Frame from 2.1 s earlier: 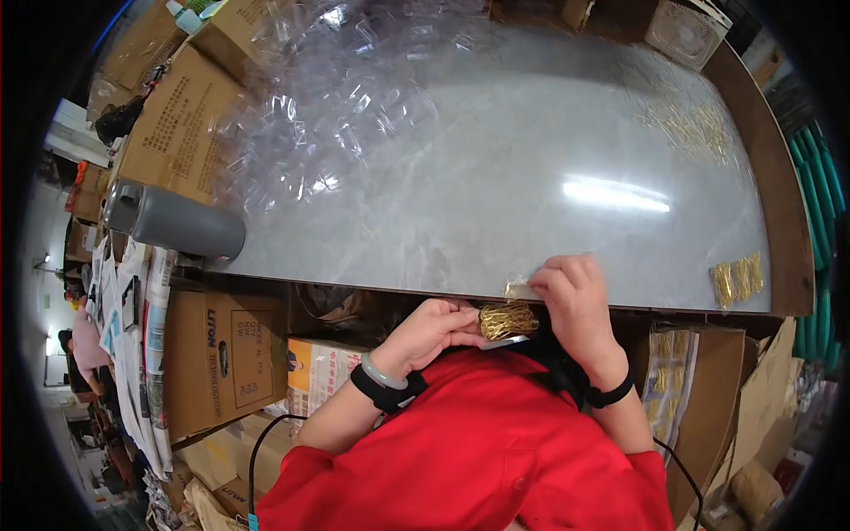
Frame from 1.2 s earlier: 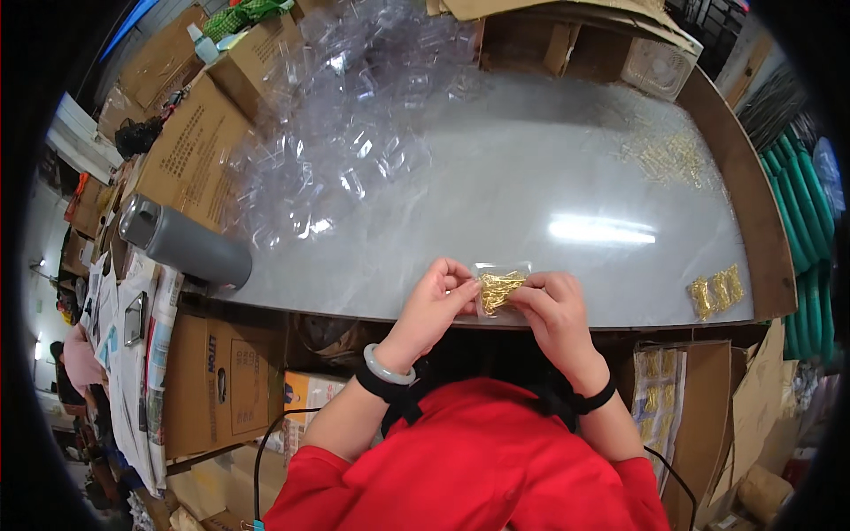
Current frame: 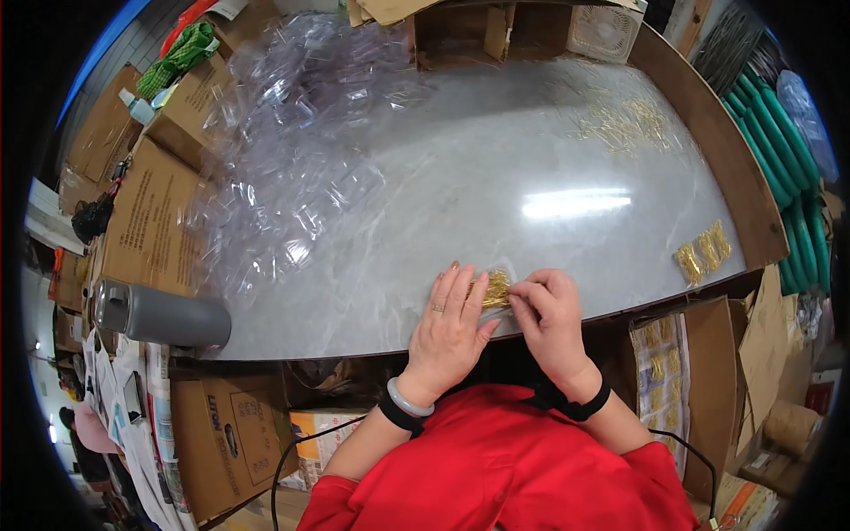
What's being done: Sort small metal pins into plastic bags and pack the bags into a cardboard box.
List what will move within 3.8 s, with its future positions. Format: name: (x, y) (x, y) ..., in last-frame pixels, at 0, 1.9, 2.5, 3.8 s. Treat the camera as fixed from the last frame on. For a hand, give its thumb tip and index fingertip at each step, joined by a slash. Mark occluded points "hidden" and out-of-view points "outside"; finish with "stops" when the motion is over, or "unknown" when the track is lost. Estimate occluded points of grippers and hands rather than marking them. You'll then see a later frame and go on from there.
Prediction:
clear plastic pack of gold pins: (493, 289) (656, 266) (653, 263) (649, 257)
left hand: (493, 320)/(484, 274) (484, 325)/(468, 277) (484, 333)/(478, 288) (477, 323)/(469, 287)
right hand: (517, 300)/(517, 288) (678, 275)/(684, 277) (681, 267)/(672, 275) (681, 262)/(672, 278)

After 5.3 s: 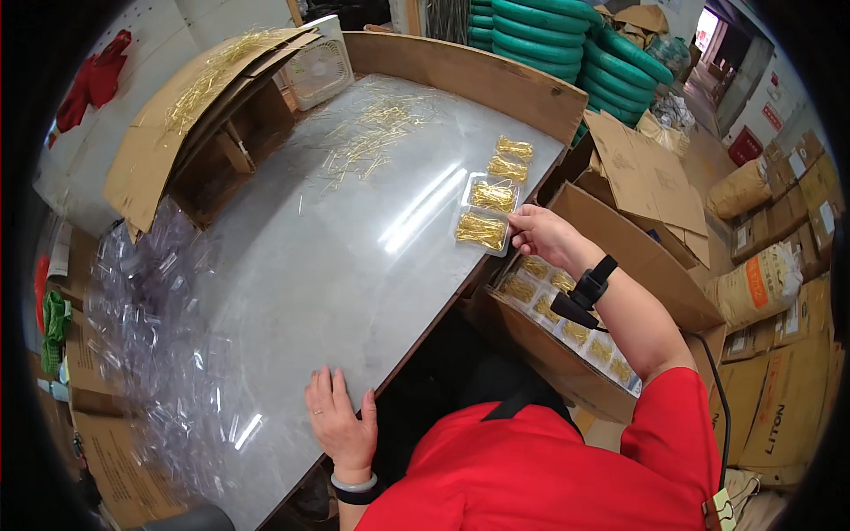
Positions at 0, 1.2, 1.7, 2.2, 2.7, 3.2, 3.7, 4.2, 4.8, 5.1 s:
clear plastic pack of gold pins: (481, 231) (645, 363) (642, 367) (640, 365) (641, 364) (645, 358) stops
clear plastic pack of gold pins: (493, 195) (655, 342) (651, 346) (649, 344) (649, 344) hidden hidden hidden (654, 334) (654, 334)
pair of clear packs of gold pins: (511, 158) (511, 158) (511, 158) (511, 158) (511, 158) (511, 158) (505, 161) (568, 190) (647, 369) (641, 384)
left hand: (366, 391)/(336, 372) (344, 393)/(315, 373) (342, 399)/(309, 378) (341, 399)/(308, 378) (325, 401)/(296, 381) (349, 403)/(317, 382) (359, 398)/(327, 382) (353, 394)/(322, 376) (330, 393)/(305, 374) (326, 397)/(300, 377)
right hand: (508, 214)/(510, 221) (660, 357)/(660, 360) (656, 360)/(656, 363) (655, 358)/(653, 362) (656, 357)/(654, 360) (602, 219)/(595, 221) (519, 161)/(520, 170) (582, 197)/(584, 203) (657, 376)/(658, 380) (650, 389)/(651, 393)

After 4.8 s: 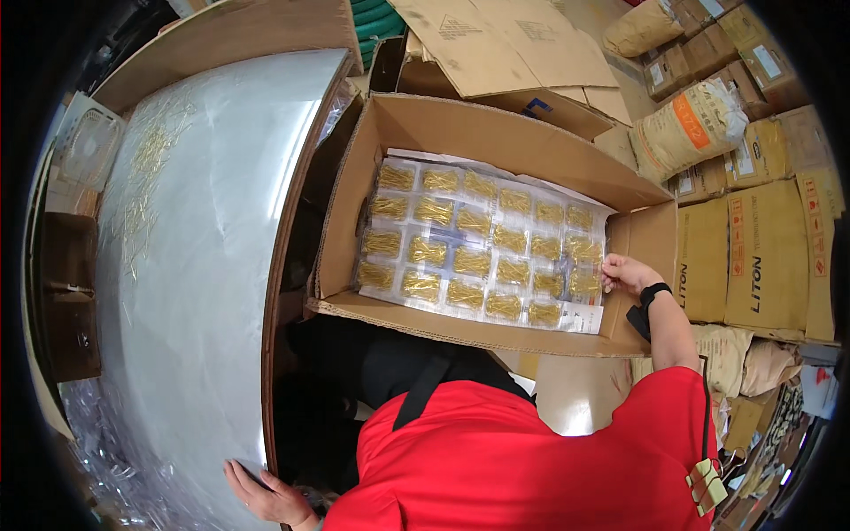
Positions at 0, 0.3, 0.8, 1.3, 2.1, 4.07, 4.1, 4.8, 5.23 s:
pair of clear packs of gold pins: (583, 267) (582, 284) (581, 295) (580, 299) (577, 296) hidden hidden hidden hidden
right hand: (599, 265)/(603, 270) (596, 281)/(600, 285) (597, 293)/(599, 299) (596, 300)/(595, 303) (589, 295)/(591, 300) (118, 283)/(110, 255) (116, 274)/(108, 244) (205, 123)/(219, 90) (151, 138)/(150, 113)

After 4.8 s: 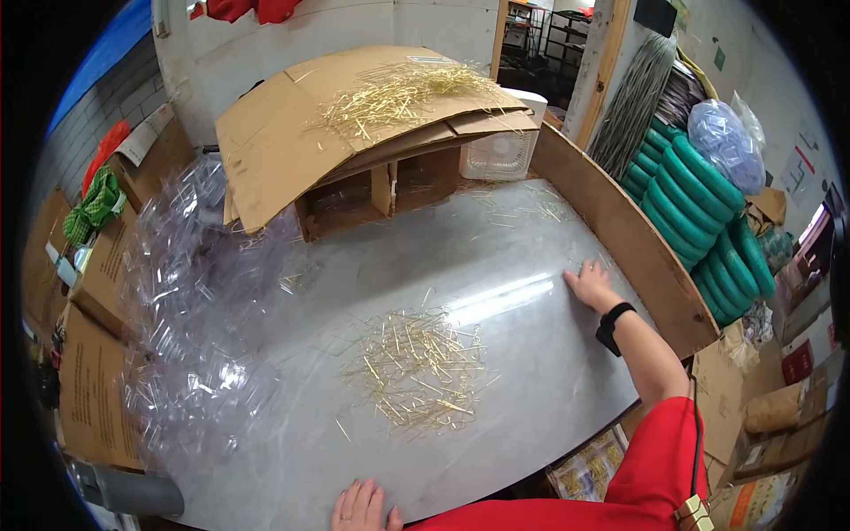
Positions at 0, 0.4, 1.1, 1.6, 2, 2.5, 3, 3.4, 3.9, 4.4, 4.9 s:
empty clear plastic tray: hidden hidden hidden (436, 239) (450, 208) (466, 172) (488, 174) (493, 162) (518, 209) (500, 187) (480, 247)
right hand: (564, 274)/(583, 262) (523, 216)/(534, 198) (427, 278)/(431, 243) (431, 260)/(432, 249) (449, 217)/(452, 193) (465, 171)/(477, 150) (510, 172)/(506, 170) (504, 169)/(501, 164) (542, 222)/(539, 212) (526, 194)/(522, 188) (512, 273)/(506, 262)

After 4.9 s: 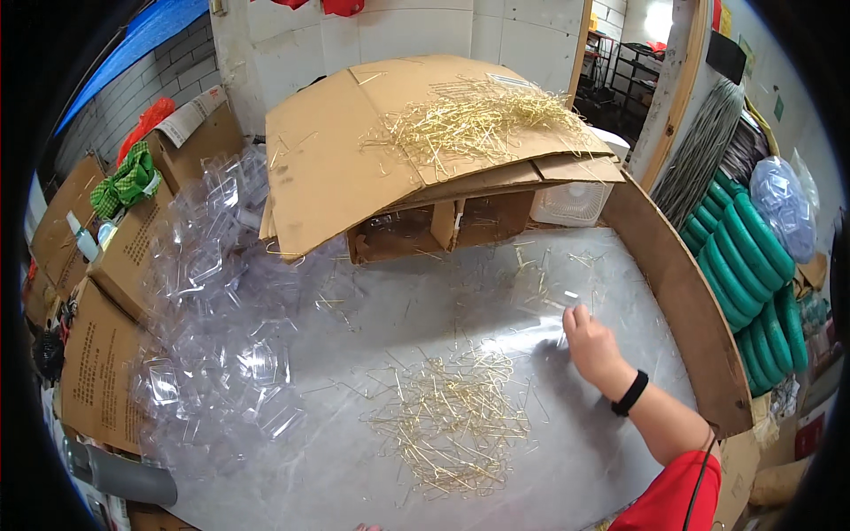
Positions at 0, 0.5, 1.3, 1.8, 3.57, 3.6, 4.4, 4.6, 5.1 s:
empty clear plastic tray: (549, 300) (599, 256) (574, 208) (564, 204) (480, 329) (479, 341) hidden hidden hidden
small bunch of gold pins: hidden hidden hidden hidden hidden hidden (423, 487) (419, 493) (408, 508)
left hand: outside/(382, 530) outside/(384, 529) outside outside outside outside outside/(396, 522) outside/(394, 521) outside/(357, 512)
right hand: (576, 333)/(573, 321) (629, 265)/(628, 258) (599, 214)/(592, 209) (576, 196)/(582, 173) (488, 332)/(477, 307) (486, 344)/(474, 318) (438, 528)/(438, 490) (432, 510)/(439, 479) (426, 523)/(424, 501)

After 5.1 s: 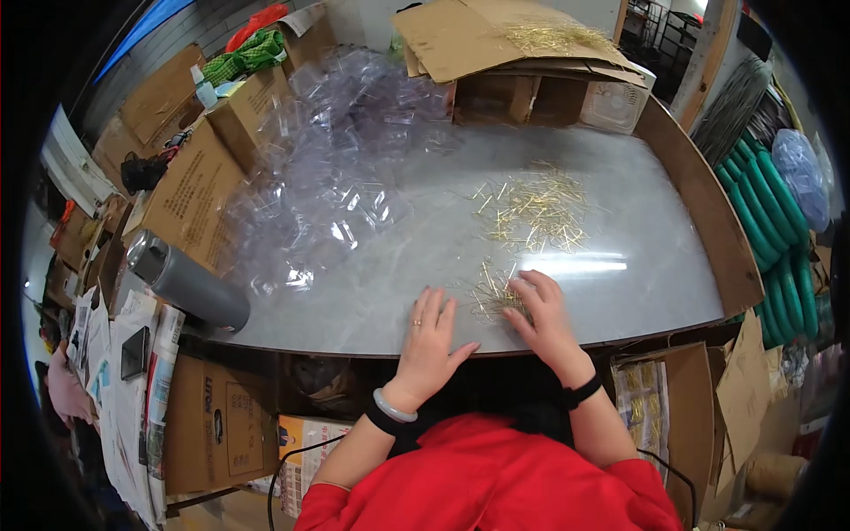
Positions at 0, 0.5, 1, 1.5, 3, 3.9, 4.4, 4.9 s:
small bunch of gold pins: (497, 292) (476, 310) (492, 315) (489, 316) (484, 316) (481, 324) (477, 322) (473, 323)
left hand: (473, 345)/(450, 298) (471, 347)/(457, 288) (484, 332)/(481, 297) (483, 330)/(480, 298) (478, 337)/(473, 294) (473, 336)/(478, 294) (467, 343)/(462, 297) (465, 337)/(466, 305)
right hand: (510, 308)/(511, 284) (503, 323)/(495, 301) (510, 288)/(490, 272) (517, 267)/(512, 245) (494, 330)/(492, 293) (475, 344)/(480, 293) (488, 339)/(489, 298) (479, 340)/(478, 306)

